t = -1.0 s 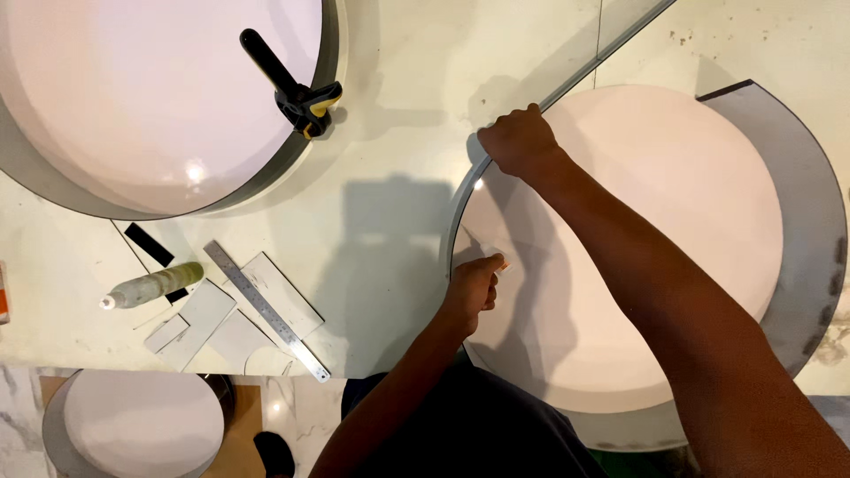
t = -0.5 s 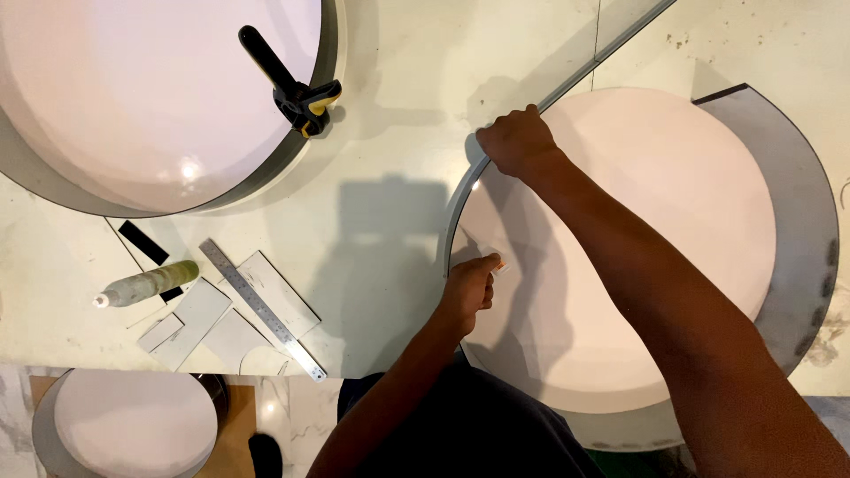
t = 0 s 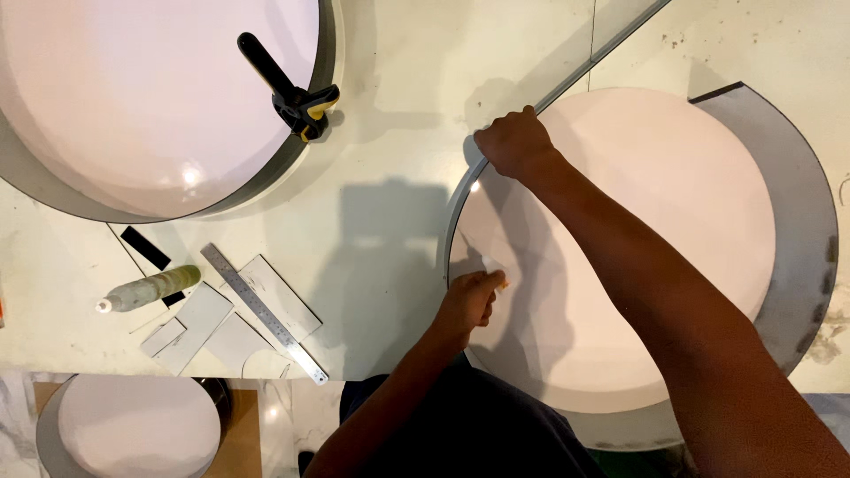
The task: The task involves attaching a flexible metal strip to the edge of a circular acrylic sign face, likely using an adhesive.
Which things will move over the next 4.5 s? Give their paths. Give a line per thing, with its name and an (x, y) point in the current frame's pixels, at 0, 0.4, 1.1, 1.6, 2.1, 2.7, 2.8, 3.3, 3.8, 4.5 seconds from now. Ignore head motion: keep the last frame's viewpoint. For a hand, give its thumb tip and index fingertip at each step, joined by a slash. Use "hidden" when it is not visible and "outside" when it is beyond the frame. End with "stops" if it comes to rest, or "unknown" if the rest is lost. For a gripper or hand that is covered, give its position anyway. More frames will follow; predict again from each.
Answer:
small white glue bottle: (495, 275) (437, 282) (348, 252) stops
long flexible grey metal strip: (452, 212) (454, 220) (457, 238) (459, 243) (450, 239) (455, 233) stops
left hand: (501, 274)/(497, 289) (442, 286)/(445, 297) (351, 257)/(344, 247) (353, 261)/(342, 255) (432, 253)/(428, 231) (467, 233)/(448, 222) (466, 233)/(448, 221) (463, 236)/(448, 223) (459, 238)/(446, 236) (456, 239)/(444, 226)

